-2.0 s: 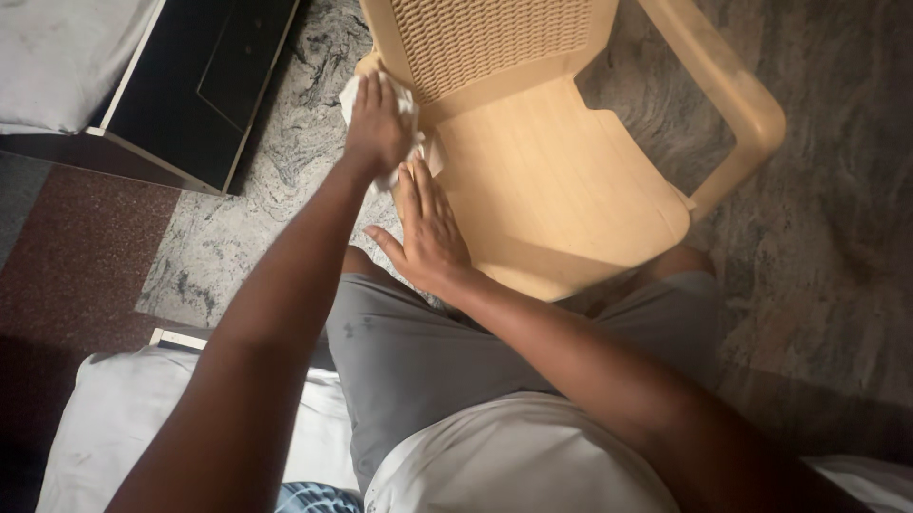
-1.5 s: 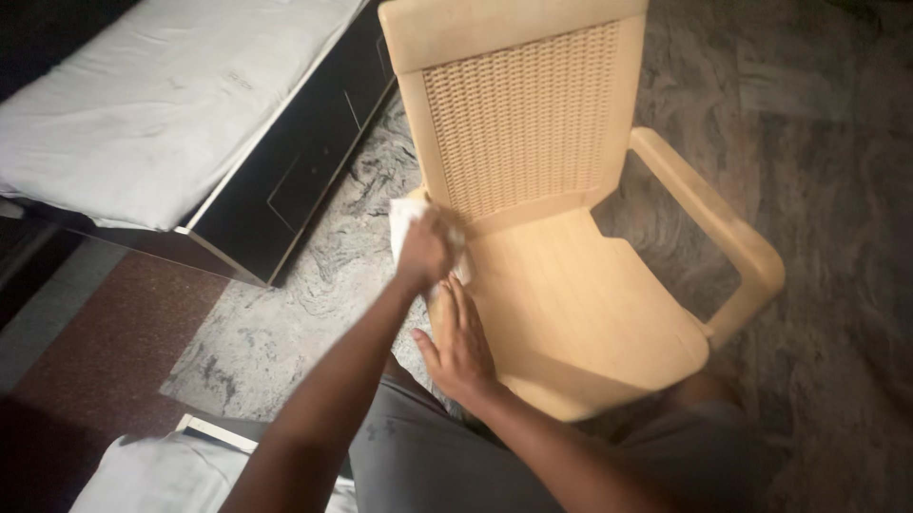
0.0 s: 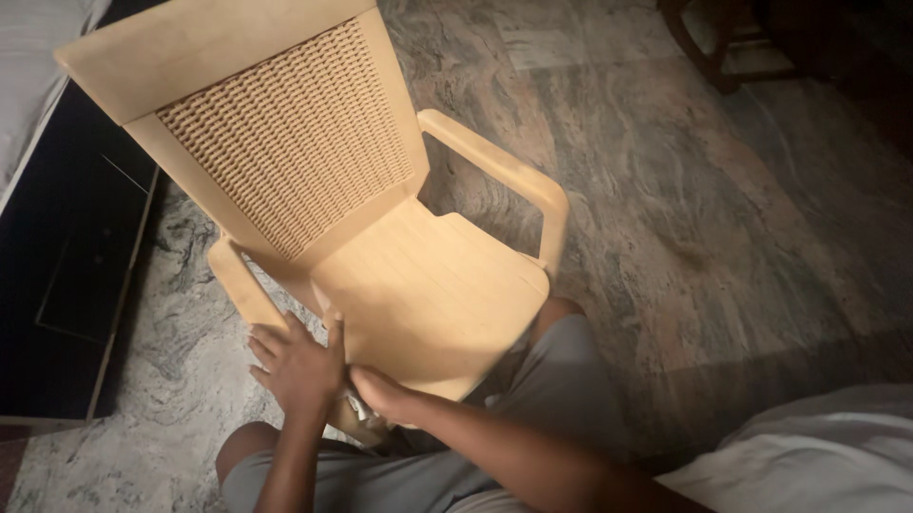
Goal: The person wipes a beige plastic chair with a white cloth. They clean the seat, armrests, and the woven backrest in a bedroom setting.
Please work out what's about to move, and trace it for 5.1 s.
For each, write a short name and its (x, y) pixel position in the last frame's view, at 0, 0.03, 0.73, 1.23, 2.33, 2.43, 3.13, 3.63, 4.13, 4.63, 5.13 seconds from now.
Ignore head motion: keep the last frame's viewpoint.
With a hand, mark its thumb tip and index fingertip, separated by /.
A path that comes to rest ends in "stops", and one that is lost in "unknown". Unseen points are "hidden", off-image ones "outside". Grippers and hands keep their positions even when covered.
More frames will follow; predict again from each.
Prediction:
white cloth: (362, 408) (363, 409) (363, 398) (356, 398) (503, 293) (467, 322) (482, 273) (424, 332) (404, 342) (298, 306) (399, 314)
left hand: (338, 322)/(284, 315) (335, 320)/(283, 315) (344, 321)/(290, 313) (329, 322)/(279, 318) (302, 361)/(278, 322) (296, 357)/(275, 318) (338, 339)/(330, 328) (316, 359)/(331, 339) (358, 328)/(348, 311) (348, 312)/(323, 289) (443, 337)/(425, 312)
right hand: (340, 369)/(325, 381) (333, 364)/(314, 382) (322, 326)/(300, 334) (338, 364)/(324, 380) (472, 324)/(475, 295) (441, 355)/(440, 332) (454, 284)/(457, 260) (397, 353)/(396, 323) (478, 251)/(470, 207) (479, 267)/(465, 216) (476, 264)/(463, 212)

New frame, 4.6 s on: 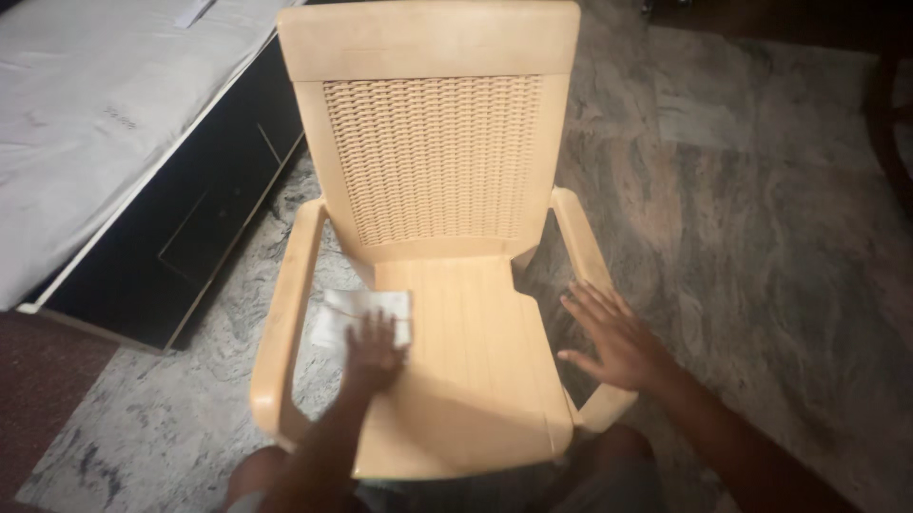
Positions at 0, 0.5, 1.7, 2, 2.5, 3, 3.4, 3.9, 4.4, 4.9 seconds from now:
white cloth: (364, 321) (457, 365) (414, 375) (408, 338) (475, 321) (487, 333) (431, 325) (438, 326) (449, 334) (509, 294)
left hand: (407, 342)/(392, 312) (494, 407)/(483, 370) (447, 399)/(435, 363) (437, 351)/(430, 320) (480, 347)/(495, 318) (415, 371)/(396, 342) stops
right hand: (563, 355)/(563, 293) (560, 350)/(562, 289) (556, 354)/(555, 300) (459, 368)/(464, 334) (472, 378)/(486, 344) (457, 349)/(449, 319) (410, 342)/(397, 313) (420, 339)/(411, 315) (435, 352)/(422, 339) (460, 296)/(471, 273)

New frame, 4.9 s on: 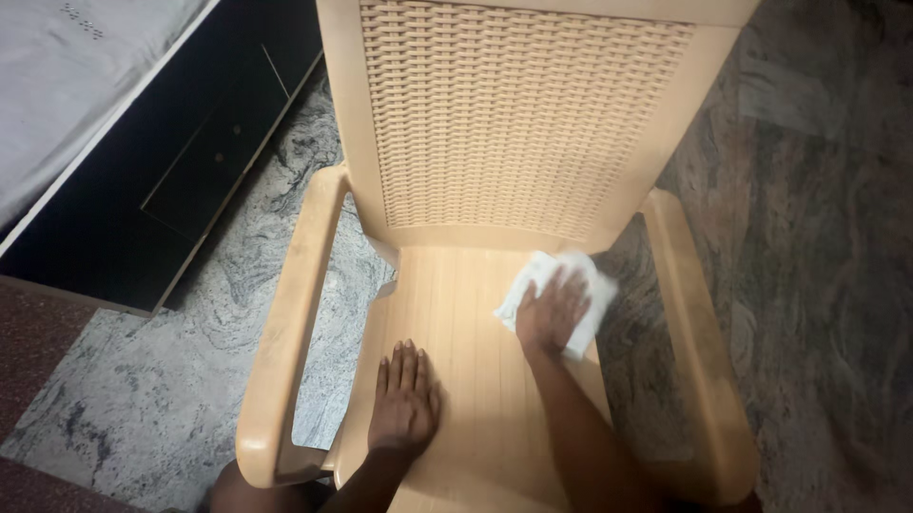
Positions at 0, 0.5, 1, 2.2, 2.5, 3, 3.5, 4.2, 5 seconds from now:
white cloth: (556, 302) (485, 294) (542, 301) (548, 354) (481, 388) (490, 394) (466, 360) (482, 374) (469, 300)
left hand: (434, 385)/(415, 348) (436, 385)/(418, 349) (434, 388)/(415, 351) (426, 387)/(412, 351) stops
right hand: (498, 297)/(514, 271) (461, 288)/(496, 267) (518, 302)/(542, 275) (504, 346)/(525, 312) (451, 399)/(443, 358) (470, 389)/(472, 350) (436, 372)/(430, 336) (446, 368)/(461, 331) (436, 296)/(451, 261)

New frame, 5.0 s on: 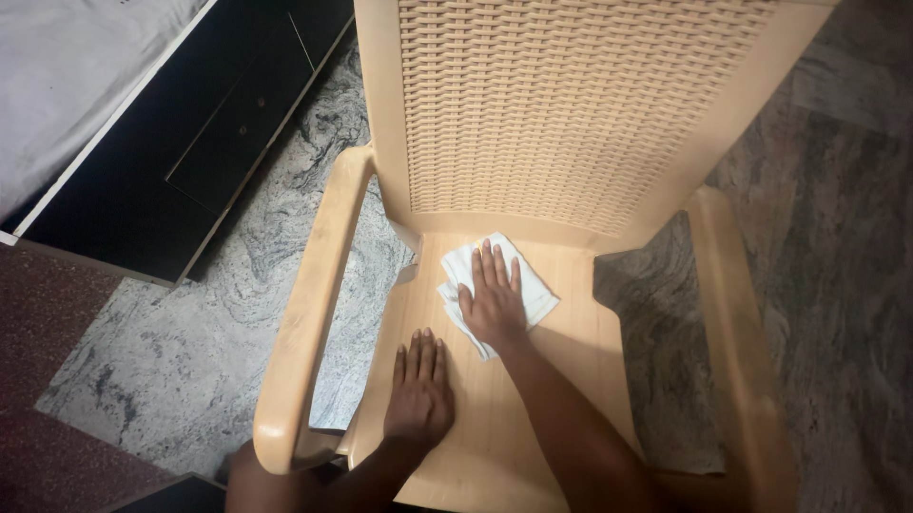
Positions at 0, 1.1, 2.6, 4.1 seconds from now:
white cloth: (496, 292) (433, 286) (485, 324) (531, 326)
left hand: (445, 385)/(435, 341) (446, 387)/(434, 348) (511, 344)/(502, 304) (557, 349)/(549, 307)
right hand: (462, 287)/(479, 251) (393, 289)/(402, 254) (553, 413)/(573, 384) (559, 410)/(578, 384)

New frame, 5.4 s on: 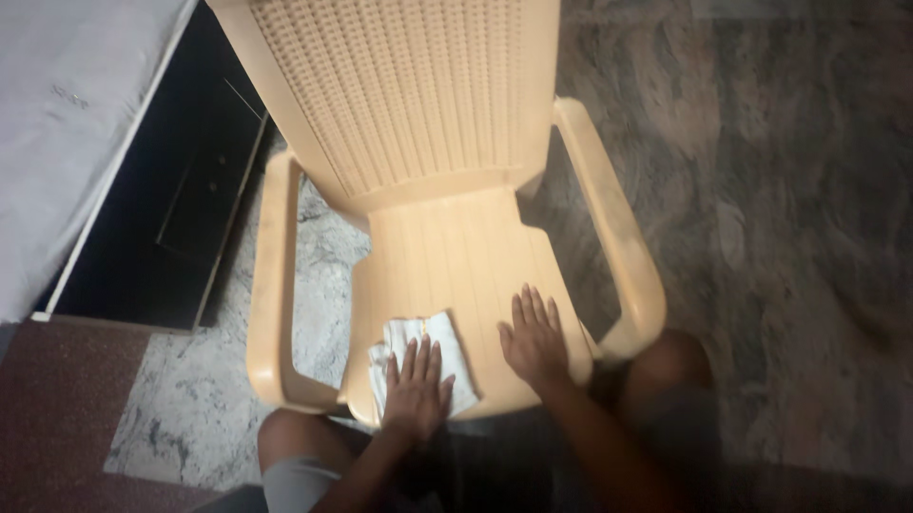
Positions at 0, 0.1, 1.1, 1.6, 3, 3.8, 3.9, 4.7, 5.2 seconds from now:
white cloth: (421, 366) (428, 358) (472, 320) (392, 316) (422, 281) (473, 255) (434, 286) (532, 305) (524, 261)
left hand: (450, 380)/(432, 344) (456, 371)/(439, 336) (387, 344)/(364, 320) (395, 353)/(371, 317) (384, 356)/(370, 325) (387, 351)/(368, 320) stops
right hand: (501, 326)/(517, 296) (499, 319)/(514, 291) (495, 323)/(508, 291) (388, 355)/(381, 313) (396, 291)/(405, 257) (447, 262)/(462, 229) (412, 300)/(416, 266) (506, 310)/(527, 280) (497, 265)/(518, 235)

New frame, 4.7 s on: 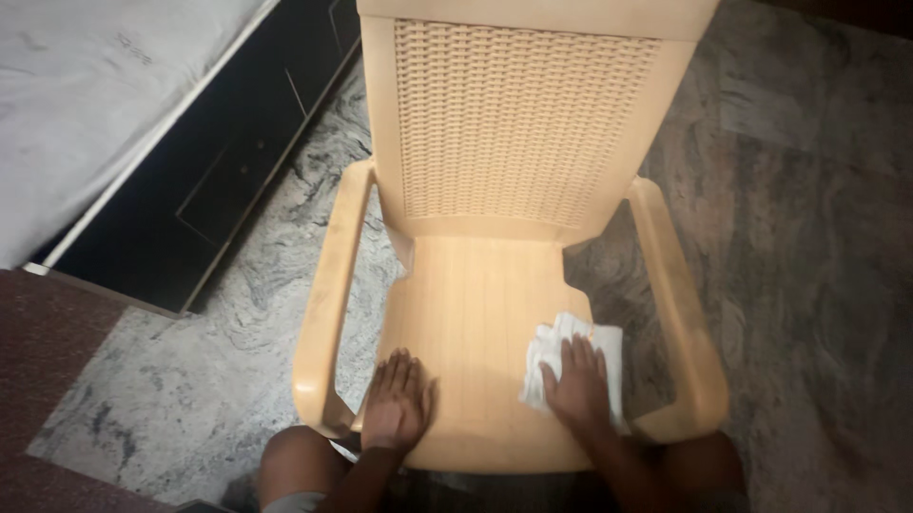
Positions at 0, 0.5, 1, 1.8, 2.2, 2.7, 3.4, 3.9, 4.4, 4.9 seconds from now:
white cloth: (573, 368) (568, 322) (453, 364) (462, 301) (537, 309) (452, 316) (612, 384) (651, 324) (639, 332) hidden
beige plastic armchair: (488, 239) (488, 239) (488, 239) (488, 239) (488, 239) (488, 239) (488, 239) (488, 239) (489, 239) (496, 285)
left hand: (430, 387)/(413, 361) (430, 385)/(414, 359) (424, 387)/(413, 348) (427, 383)/(412, 347) (436, 386)/(418, 353) (427, 394)/(413, 356) (463, 415)/(442, 377) (468, 449)/(417, 409) (312, 316)/(275, 307) (337, 227)/(298, 210)
right hand: (546, 368)/(570, 340) (541, 320)/(565, 294) (434, 388)/(431, 354) (435, 308)/(446, 275) (511, 315)/(518, 285) (424, 330)/(429, 296) (647, 359)/(638, 354) (655, 319)/(682, 302) (639, 325)/(672, 335) (587, 344)/(604, 345)

